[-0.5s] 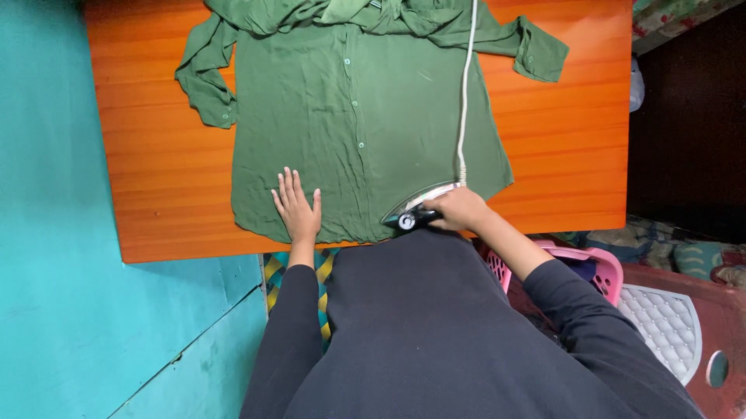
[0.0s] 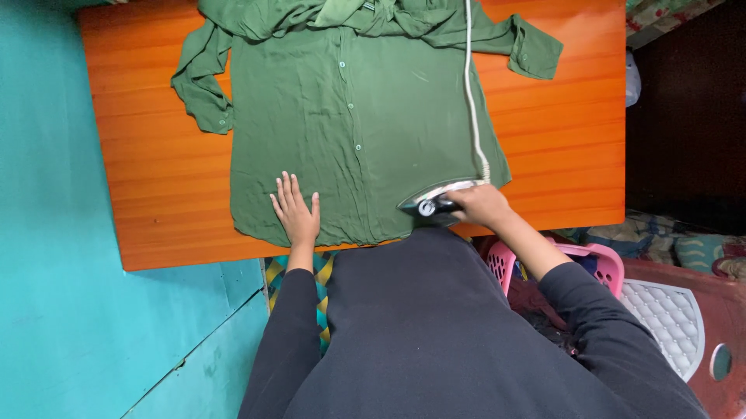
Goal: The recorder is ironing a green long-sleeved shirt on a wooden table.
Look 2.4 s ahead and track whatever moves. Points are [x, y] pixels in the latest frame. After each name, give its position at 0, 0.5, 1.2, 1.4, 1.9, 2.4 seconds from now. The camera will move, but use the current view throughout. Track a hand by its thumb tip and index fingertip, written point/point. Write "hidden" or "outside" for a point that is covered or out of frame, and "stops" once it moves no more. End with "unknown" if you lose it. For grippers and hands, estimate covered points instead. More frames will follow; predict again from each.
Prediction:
clothes iron with black handle and white cord: [443, 201] [465, 127] [474, 85] [459, 117] [433, 195] [440, 207]
left hand: [315, 192]/[291, 173] [316, 194]/[292, 175] [318, 195]/[295, 176] [322, 195]/[297, 175] [290, 201]/[259, 191] [268, 207]/[248, 195]
right hand: [453, 216]/[445, 199] [472, 124]/[485, 122] [480, 73]/[490, 69] [466, 113]/[475, 107] [439, 198]/[438, 185] [452, 219]/[440, 204]

